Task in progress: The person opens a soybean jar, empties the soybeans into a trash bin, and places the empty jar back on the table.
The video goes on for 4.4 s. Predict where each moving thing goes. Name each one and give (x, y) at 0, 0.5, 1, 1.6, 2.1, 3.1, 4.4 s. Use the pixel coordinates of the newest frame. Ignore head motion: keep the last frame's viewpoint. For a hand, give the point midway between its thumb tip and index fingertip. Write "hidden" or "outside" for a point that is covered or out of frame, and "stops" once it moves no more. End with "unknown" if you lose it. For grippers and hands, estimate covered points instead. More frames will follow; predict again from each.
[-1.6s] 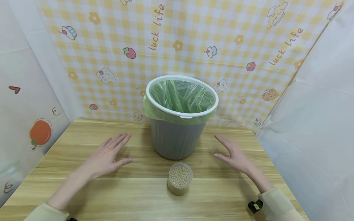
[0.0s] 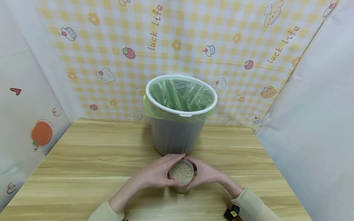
clear plastic soybean jar: (181, 176) (182, 170) (183, 163) (183, 171) (185, 171) (185, 163) (222, 147)
round clear plastic lid: (181, 171) (181, 167) (182, 160) (182, 168) (179, 169) (177, 158) (165, 185)
left hand: (181, 170) (185, 166) (186, 159) (179, 166) (185, 172) (179, 153) (170, 185)
right hand: (180, 176) (178, 170) (178, 165) (180, 171) (179, 172) (179, 165) (220, 146)

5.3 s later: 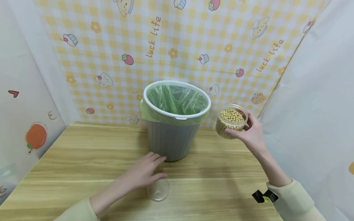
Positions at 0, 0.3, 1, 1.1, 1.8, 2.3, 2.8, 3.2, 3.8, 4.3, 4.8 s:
clear plastic soybean jar: (231, 122) (233, 107) (221, 87) (218, 86) (202, 85) (198, 83) (197, 82) (198, 82) (194, 81) stops
left hand: (163, 168) (155, 139) (143, 96) (144, 96) (145, 99) stops
right hand: (230, 119) (231, 103) (218, 81) (215, 80) (199, 81) (195, 80) (192, 79) (193, 79) (188, 78) stops

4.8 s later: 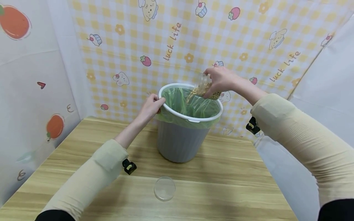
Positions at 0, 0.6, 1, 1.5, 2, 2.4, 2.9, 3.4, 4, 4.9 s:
clear plastic soybean jar: (209, 87) (208, 88) (208, 88) (208, 88) (208, 88) (206, 88) (203, 88) (201, 87) (198, 90) (200, 87)
right hand: (202, 85) (202, 88) (201, 88) (202, 88) (202, 89) (203, 89) (202, 89) (201, 88) (195, 84) (198, 86)

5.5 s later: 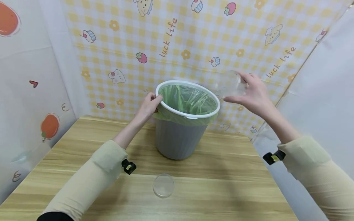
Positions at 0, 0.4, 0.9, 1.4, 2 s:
clear plastic soybean jar: (230, 85) (245, 110) (223, 145) (204, 166) (191, 179)
right hand: (227, 85) (244, 106) (224, 145) (203, 167) (191, 180)

